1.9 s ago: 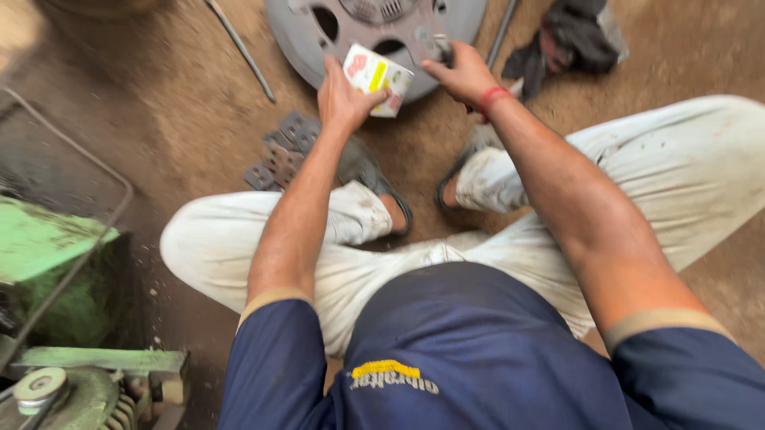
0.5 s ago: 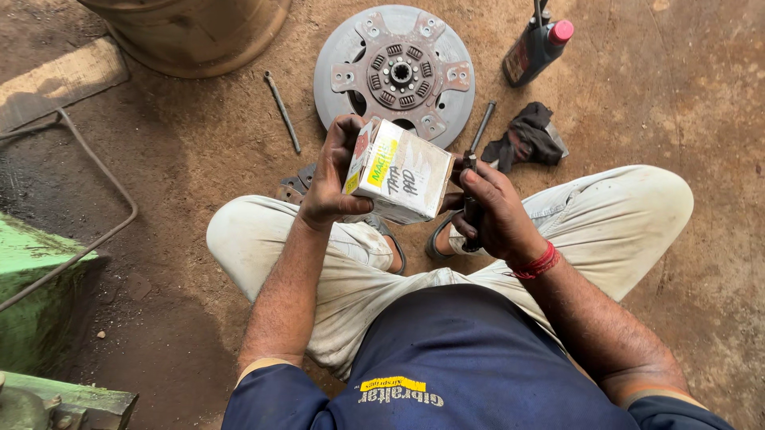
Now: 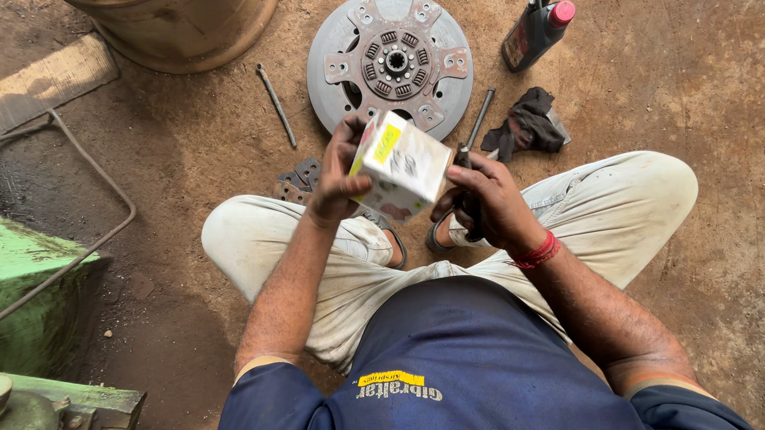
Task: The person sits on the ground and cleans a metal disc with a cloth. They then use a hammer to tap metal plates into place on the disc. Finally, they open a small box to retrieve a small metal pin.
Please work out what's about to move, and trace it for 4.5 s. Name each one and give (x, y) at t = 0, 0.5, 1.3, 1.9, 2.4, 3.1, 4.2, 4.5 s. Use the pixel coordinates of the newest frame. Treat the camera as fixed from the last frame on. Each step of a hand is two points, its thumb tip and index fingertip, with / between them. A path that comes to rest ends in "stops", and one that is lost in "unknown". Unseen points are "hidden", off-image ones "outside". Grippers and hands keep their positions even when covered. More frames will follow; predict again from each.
small white and yellow cardboard box: (400, 166) (379, 154) (395, 144) (420, 177) (421, 177) (421, 177) (415, 167) (416, 171)
short metal chisel: (466, 191) (475, 184) (469, 162) (443, 161) (442, 173) (438, 161) (440, 156) (434, 159)
left hand: (367, 182)/(371, 120) (327, 128)/(384, 111) (392, 167)/(366, 129) (426, 209)/(402, 151) (430, 207)/(403, 153) (429, 208)/(401, 151) (429, 196)/(394, 145) (430, 198)/(395, 148)
right hand: (456, 170)/(440, 167) (436, 203)/(426, 163) (454, 166)/(454, 144) (428, 213)/(453, 162) (429, 210)/(461, 173) (424, 208)/(454, 159) (421, 200)/(455, 155) (421, 203)/(448, 154)

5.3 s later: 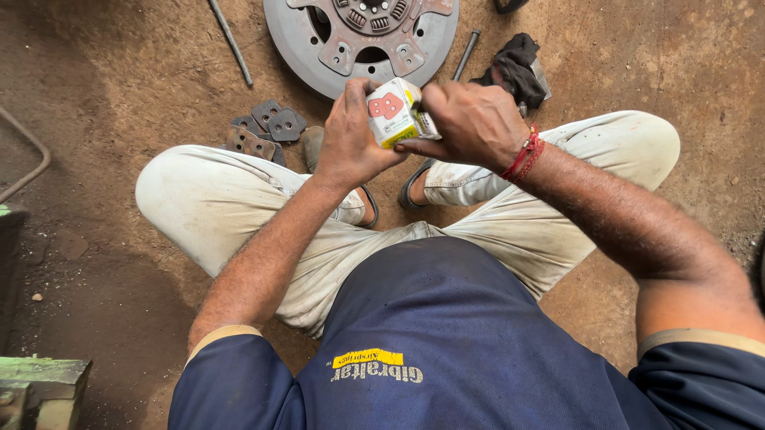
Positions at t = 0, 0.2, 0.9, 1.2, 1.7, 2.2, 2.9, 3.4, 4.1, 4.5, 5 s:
small white and yellow cardboard box: (398, 113) (398, 115) (395, 113) (385, 103) (418, 113) (419, 125) (373, 50) (380, 58) (378, 64) stops
short metal chisel: (421, 106) (418, 100) (419, 119) (434, 93) (464, 107) (467, 160) (438, 92) (405, 54) (389, 56) stops
left hand: (412, 144)/(374, 85) (411, 145)/(373, 88) (411, 142)/(375, 90) (403, 109)/(352, 77) (403, 120)/(381, 94) (409, 161)/(400, 89) (372, 80)/(365, 24) (370, 74)/(361, 38) (374, 81)/(361, 45) stops
right hand: (402, 151)/(441, 105) (399, 151)/(441, 100) (403, 147)/(446, 117) (402, 114)/(439, 90) (424, 138)/(437, 77) (439, 99)/(425, 113) (435, 95)/(441, 95) (390, 92)/(413, 60) (380, 91)/(405, 65) (375, 88)/(403, 62) (375, 90)/(400, 60)

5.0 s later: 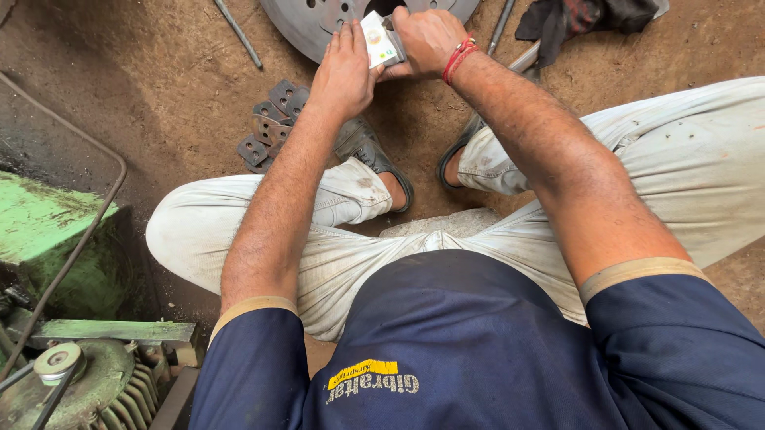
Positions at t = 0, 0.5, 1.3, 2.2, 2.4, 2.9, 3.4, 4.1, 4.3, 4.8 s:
small white and yellow cardboard box: (380, 42) (379, 44) (351, 40) (367, 76) (371, 73) (374, 76) (382, 75) (371, 83) stops
short metal chisel: (390, 24) (395, 45) (379, 35) (452, 92) (451, 81) (444, 77) (463, 79) (397, 63) (406, 69) (355, 118)
left hand: (380, 66)/(353, 20) (371, 55)/(354, 22) (350, 34)/(327, 14) (360, 72)/(345, 36) (384, 100)/(341, 33) (370, 101)/(343, 44) (393, 115)/(367, 31) (371, 78)/(387, 70) (370, 103)/(377, 86) (400, 207)/(387, 176)
right hand: (382, 79)/(411, 24) (383, 78)/(411, 41) (363, 89)/(371, 20) (398, 97)/(410, 102) (401, 115)/(419, 98) (417, 113)/(433, 88) (451, 76)/(458, 74) (411, 118)/(407, 108) (411, 130)/(393, 133) (339, 168)/(342, 152)

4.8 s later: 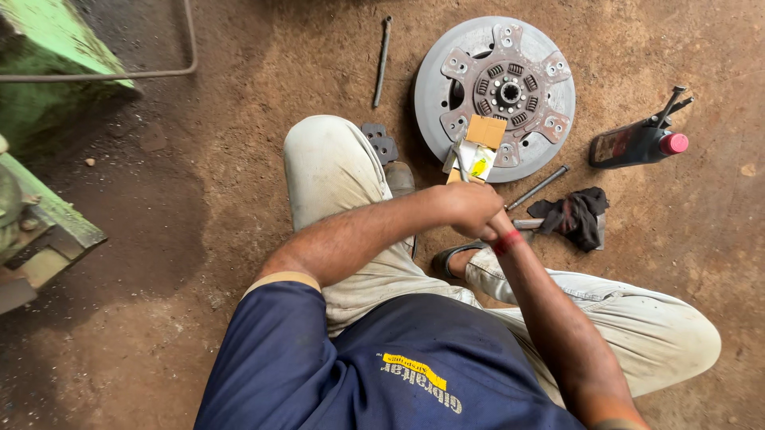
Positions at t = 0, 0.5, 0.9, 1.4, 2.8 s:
small white and yellow cardboard box: (476, 153) (476, 153) (471, 166) (470, 165) (497, 144)
short metal chisel: (463, 170) (365, 87) stops
left hand: (493, 231)/(487, 210) (477, 179)/(482, 164) (471, 146)/(462, 131) (481, 102)/(501, 85) (503, 120)/(507, 121)
right hand: (453, 183)/(451, 178) (445, 145)/(453, 125) (467, 177)/(479, 159) (472, 172)/(481, 174) (542, 204)/(558, 191)

